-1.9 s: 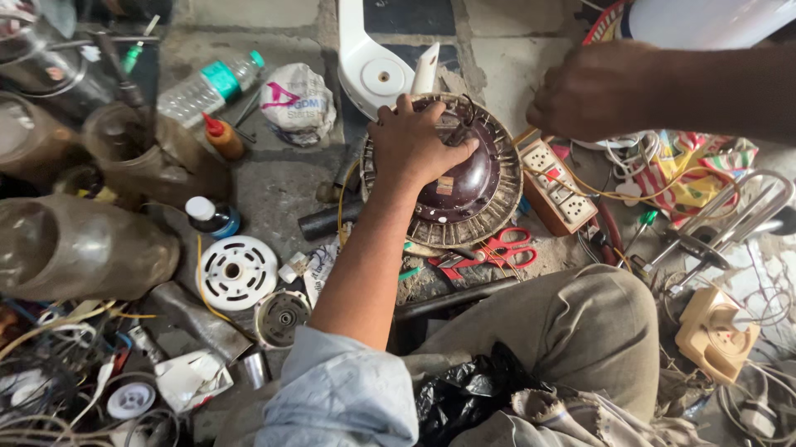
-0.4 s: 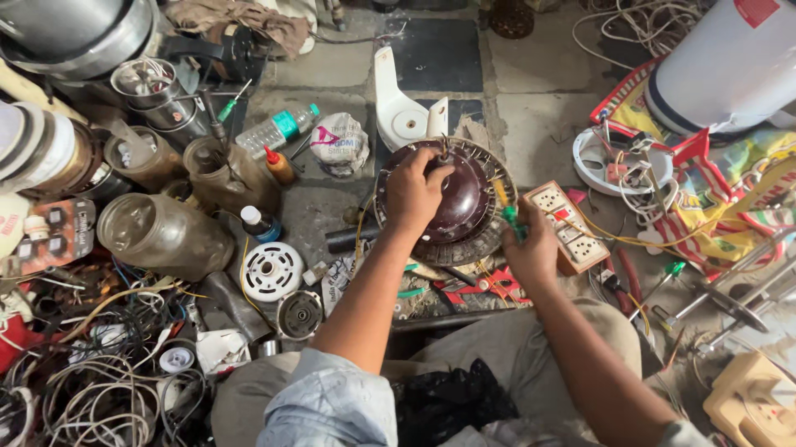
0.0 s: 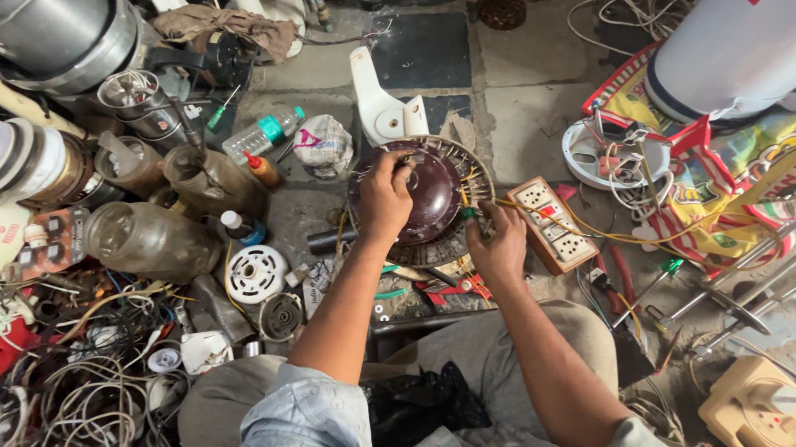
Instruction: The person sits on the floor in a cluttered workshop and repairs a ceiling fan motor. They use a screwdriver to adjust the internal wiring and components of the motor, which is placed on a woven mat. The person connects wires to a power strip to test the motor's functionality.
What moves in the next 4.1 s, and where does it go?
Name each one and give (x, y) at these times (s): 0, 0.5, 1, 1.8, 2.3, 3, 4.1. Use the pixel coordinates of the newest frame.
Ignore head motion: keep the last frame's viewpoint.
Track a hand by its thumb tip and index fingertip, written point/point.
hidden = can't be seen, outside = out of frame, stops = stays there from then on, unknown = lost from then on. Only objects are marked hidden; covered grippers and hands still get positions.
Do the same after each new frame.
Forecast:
maroon ceiling fan motor: (408, 192) (413, 195) (388, 194) (389, 200) (389, 195) (432, 302) (399, 253)
green-handled screwdriver with yellow sleeve: (468, 214) (467, 224) (417, 243) stops
left hand: (408, 165)/(406, 155) (387, 196)/(363, 195) (351, 208)/(342, 192) (361, 208)/(346, 190) (441, 314)/(420, 255) (401, 248)/(500, 291) (330, 235)/(387, 221)
right hand: (472, 222)/(483, 204) (483, 210)/(480, 188) (400, 172)/(404, 157) (395, 132)/(399, 153) outside/(534, 89) (706, 60)/(578, 189) (413, 178)/(420, 202)

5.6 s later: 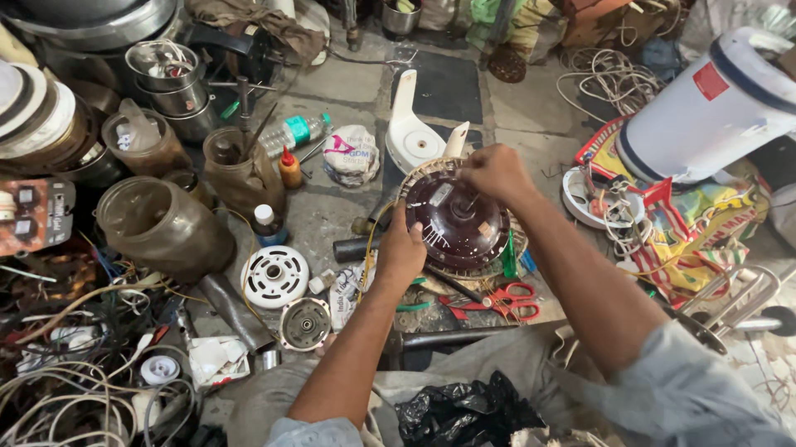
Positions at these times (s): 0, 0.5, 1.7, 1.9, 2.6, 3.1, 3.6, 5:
left hand: (419, 225)/(400, 199) (417, 219)/(395, 195) (446, 235)/(453, 196) (452, 216)/(450, 185) (439, 206)/(433, 210) (438, 215)/(431, 214) (199, 194)/(236, 188) (413, 276)/(404, 267)
right hand: (463, 174)/(466, 172) (473, 178)/(484, 182) (483, 203)/(478, 189) (471, 227)/(467, 210) (466, 224)/(463, 230) (483, 213)/(477, 223) (546, 266)/(483, 282) (464, 311)/(447, 307)

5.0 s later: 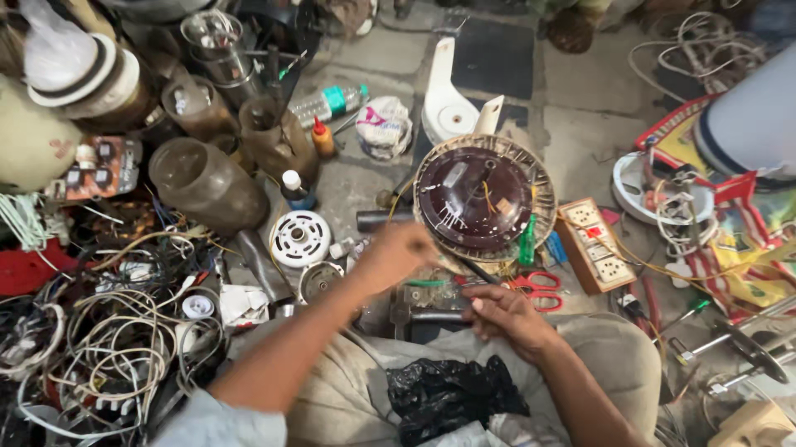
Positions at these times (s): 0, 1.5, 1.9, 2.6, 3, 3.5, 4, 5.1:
white capacitor with bracket: (341, 248) hidden hidden (373, 230) (363, 228) (374, 225) (459, 234) (486, 256)
left hand: (433, 261)/(425, 252) (375, 250)/(352, 227) (380, 244)/(358, 219) (377, 243)/(354, 221) (378, 235)/(355, 215) (378, 236)/(353, 215) (437, 229)/(444, 223) (502, 276)/(480, 237)
right hand: (481, 301)/(466, 296) outside outside unknown

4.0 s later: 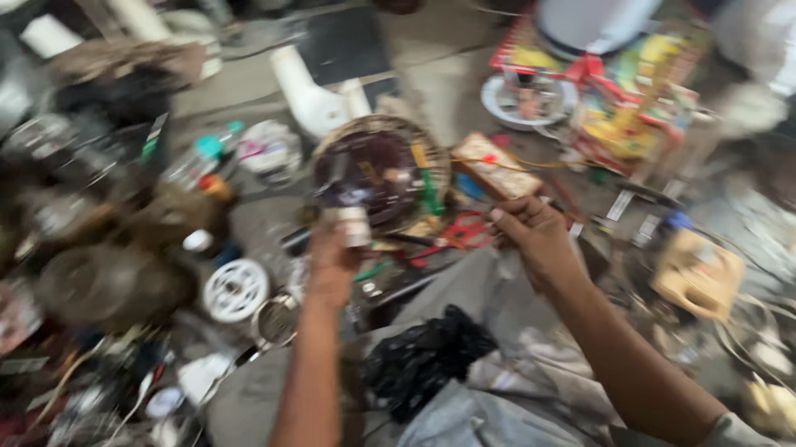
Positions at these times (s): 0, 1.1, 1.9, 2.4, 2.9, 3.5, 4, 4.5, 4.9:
white capacitor with bracket: (354, 227) (379, 234) (385, 239) (377, 230) (379, 238) (379, 241) (375, 241) (393, 255) (381, 269)
left hand: (339, 231)/(346, 222) (405, 247)/(374, 221) (418, 257)/(372, 223) (397, 248)/(358, 217) (404, 251)/(383, 209) (406, 254)/(385, 212) (396, 260)/(360, 203) (355, 220)/(324, 197) (356, 146)/(342, 145)
right hand: (501, 214)/(501, 212) (402, 243)/(403, 233) (406, 234)/(401, 212) (410, 228)/(403, 208) (409, 233)/(404, 207) (399, 249)/(391, 229) (403, 239)/(391, 216) (418, 250)/(408, 232) (407, 263)/(399, 244)

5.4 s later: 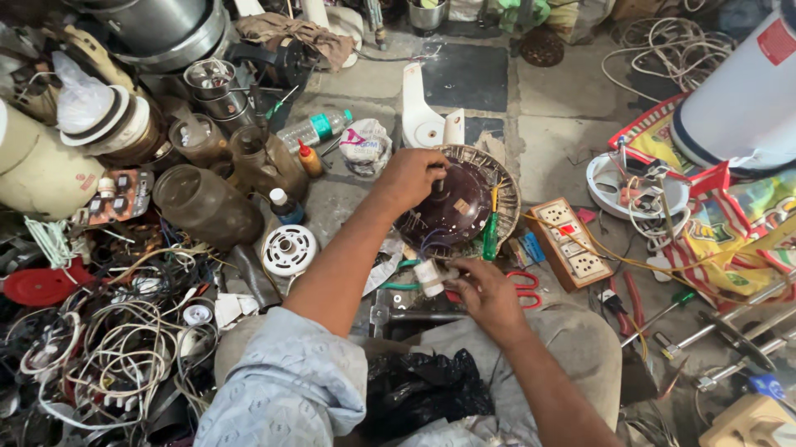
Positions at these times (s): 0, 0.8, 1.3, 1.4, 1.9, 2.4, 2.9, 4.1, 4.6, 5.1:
white capacitor with bracket: (429, 277) (443, 200) (439, 201) (439, 201) (433, 199) (433, 193) (435, 192) (442, 195) stops
yellow tester screwdriver: hidden hidden hidden hidden hidden hidden hidden hidden (544, 271) (471, 234)
left hand: (446, 175)/(447, 165) (453, 167)/(441, 161) (450, 179)/(444, 174) (448, 179)/(445, 174) (447, 180)/(446, 172) (453, 204)/(434, 152) (443, 203)/(438, 167) (453, 193)/(440, 168) (451, 196)/(437, 172) (452, 200)/(437, 175)
right hand: (457, 282)/(453, 261) (458, 195)/(457, 175) (455, 197)/(454, 176) (454, 197)/(453, 176) (448, 200)/(453, 178) (448, 197)/(456, 172) (450, 196)/(467, 168) outside/(356, 437) (586, 219)/(544, 236) (466, 235)/(471, 219)

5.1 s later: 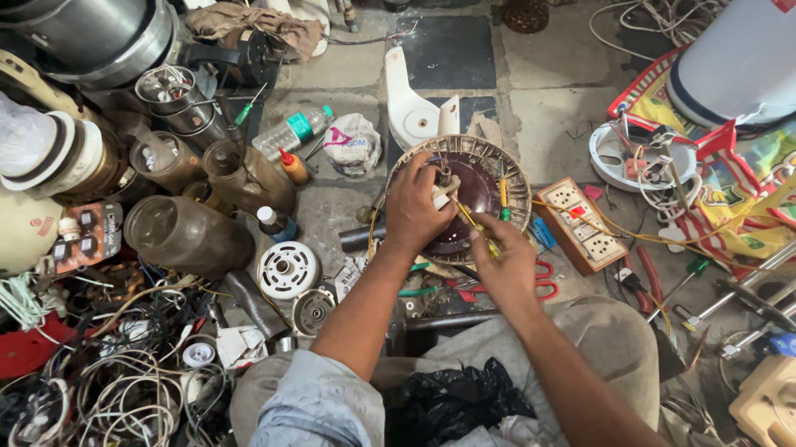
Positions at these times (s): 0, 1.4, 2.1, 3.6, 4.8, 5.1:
yellow tester screwdriver: (480, 232) (473, 221) (468, 212) stops
right hand: (475, 234)/(478, 216) (468, 227)/(472, 209) (470, 219)/(468, 205) (463, 213)/(466, 215) (458, 218)/(467, 210) (465, 210)/(470, 207)

